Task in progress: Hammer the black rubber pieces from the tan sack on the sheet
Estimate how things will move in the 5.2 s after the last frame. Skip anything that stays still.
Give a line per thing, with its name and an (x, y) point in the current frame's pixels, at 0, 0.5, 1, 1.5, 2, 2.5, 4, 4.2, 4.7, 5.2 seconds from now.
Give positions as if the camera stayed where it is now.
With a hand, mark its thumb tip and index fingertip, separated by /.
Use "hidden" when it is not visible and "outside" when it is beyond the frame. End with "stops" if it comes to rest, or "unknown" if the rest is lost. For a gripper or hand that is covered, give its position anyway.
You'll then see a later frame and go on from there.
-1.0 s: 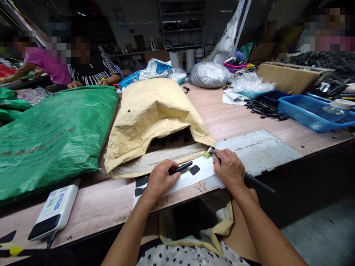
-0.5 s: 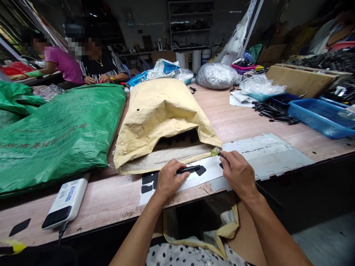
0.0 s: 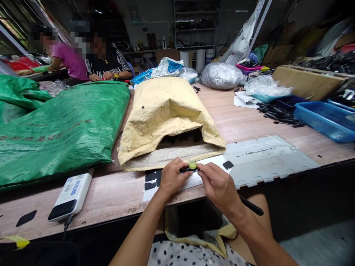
small hammer with yellow tip and black handle: (201, 171) (207, 168) (224, 156) (223, 156) (224, 156) (224, 156) (224, 156) (224, 155) (209, 167) (205, 170)
long black rubber piece: (186, 169) (191, 169) (191, 170) (191, 169) (216, 217) hidden hidden hidden hidden hidden
left hand: (190, 172)/(190, 169) (189, 172)/(190, 168) (187, 173)/(188, 168) (187, 173)/(188, 168) (208, 218)/(211, 216) unknown
right hand: (202, 172)/(195, 164) (208, 169)/(202, 163) (224, 157)/(221, 152) (224, 157)/(222, 153) (224, 157)/(222, 153) (224, 157)/(222, 153) (223, 157)/(222, 152) (225, 157)/(222, 152) (209, 171)/(201, 162) (208, 171)/(201, 164)

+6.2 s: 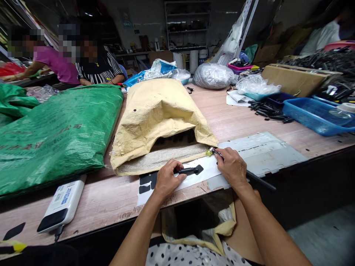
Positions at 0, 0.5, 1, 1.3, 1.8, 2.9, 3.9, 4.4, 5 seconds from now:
small hammer with yellow tip and black handle: (218, 154) (218, 154) (218, 153) (218, 153) (219, 154) (212, 161) (205, 163) (215, 152) (216, 152)
long black rubber piece: (187, 171) (211, 222) hidden hidden hidden hidden hidden hidden hidden
left hand: (182, 175)/(183, 170) (205, 226)/(206, 219) (196, 233)/(197, 221) (197, 176)/(196, 177) (171, 142)/(168, 145) (185, 173)/(186, 169) stops
right hand: (219, 155)/(216, 151) (218, 155)/(216, 150) (218, 155)/(216, 151) (218, 155)/(216, 150) (218, 155)/(216, 150) (210, 162)/(205, 155) (205, 165)/(200, 158) (215, 154)/(213, 150) (216, 153)/(214, 150)

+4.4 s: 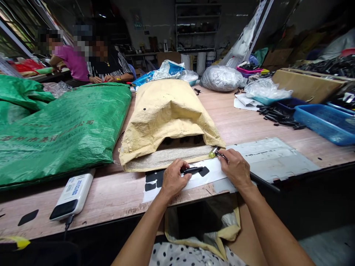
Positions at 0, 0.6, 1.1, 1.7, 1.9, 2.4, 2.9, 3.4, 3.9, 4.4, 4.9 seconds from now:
small hammer with yellow tip and black handle: (221, 155) (222, 155) (222, 156) (222, 155) (222, 155) (222, 156) (221, 155) (223, 155) (200, 171) (205, 170) (227, 153)
long black rubber piece: (192, 170) (192, 170) (217, 239) hidden hidden hidden hidden hidden hidden hidden hidden
long black rubber piece: hidden hidden hidden hidden hidden (171, 147) (193, 169) (191, 170) (187, 171) (190, 171) (192, 170)
left hand: (187, 174)/(189, 169) (188, 175)/(189, 170) (212, 241)/(213, 232) (212, 233)/(211, 233) (186, 155)/(183, 155) (172, 150)/(169, 150) (191, 173)/(192, 168) (190, 174)/(191, 169) (189, 174)/(192, 169) (189, 174)/(191, 169) (188, 177)/(191, 169)
right hand: (221, 156)/(219, 152) (222, 156)/(220, 153) (221, 156)/(220, 153) (221, 156)/(220, 152) (221, 156)/(220, 152) (221, 156)/(220, 153) (221, 157)/(220, 153) (222, 159)/(217, 152) (204, 173)/(196, 166) (208, 172)/(201, 166) (227, 155)/(224, 150)

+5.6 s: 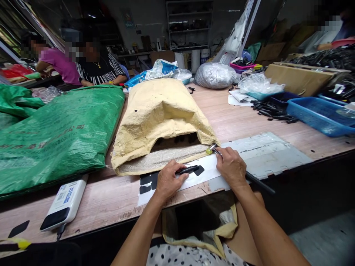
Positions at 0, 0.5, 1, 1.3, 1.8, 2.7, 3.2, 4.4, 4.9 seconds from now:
small hammer with yellow tip and black handle: (218, 152) (218, 152) (218, 151) (218, 151) (218, 152) (220, 152) (196, 170) (219, 154) (219, 154)
long black rubber piece: (187, 170) (219, 244) hidden hidden hidden hidden hidden hidden hidden
long black rubber piece: hidden hidden hidden hidden (172, 146) (186, 170) (183, 170) (187, 170) (187, 169)
left hand: (186, 174)/(187, 168) (210, 234)/(211, 236) unknown
right hand: (219, 155)/(217, 149) (219, 155)/(217, 149) (219, 155)/(216, 149) (219, 155)/(216, 149) (219, 155)/(216, 149) (222, 155)/(218, 149) (197, 174)/(190, 166) (220, 156)/(217, 151) (220, 157)/(217, 151)

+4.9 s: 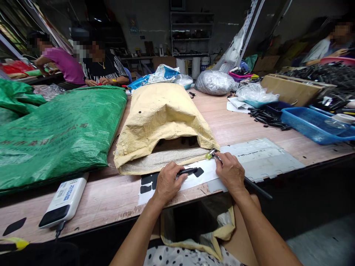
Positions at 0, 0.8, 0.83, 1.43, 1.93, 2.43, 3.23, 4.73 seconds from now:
small hammer with yellow tip and black handle: (217, 157) (217, 158) (217, 158) (218, 158) (218, 158) (217, 158) (199, 170) (217, 157)
left hand: (186, 174)/(186, 171) (192, 236)/(194, 227) (192, 236)/(194, 227) (166, 142)/(164, 142) (165, 146)/(163, 145) (185, 173)/(185, 169) (184, 175)/(186, 172) (182, 176)/(183, 172)
right hand: (218, 160)/(216, 154) (218, 160)/(216, 154) (218, 160)/(216, 154) (218, 160)/(215, 154) (218, 159)/(216, 154) (218, 160)/(216, 154) (198, 173)/(191, 166) (217, 159)/(215, 153)

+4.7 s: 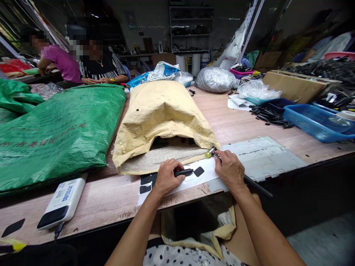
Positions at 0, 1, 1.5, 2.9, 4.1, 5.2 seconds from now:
small hammer with yellow tip and black handle: (217, 156) (217, 156) (217, 155) (202, 165) (214, 155) (214, 155)
long black rubber piece: hidden hidden hidden (186, 168) (187, 168) (204, 232)
right hand: (218, 157)/(215, 152) (217, 157)/(216, 152) (217, 157)/(215, 152) (203, 167)/(197, 160) (215, 157)/(211, 151) (213, 156)/(213, 152)

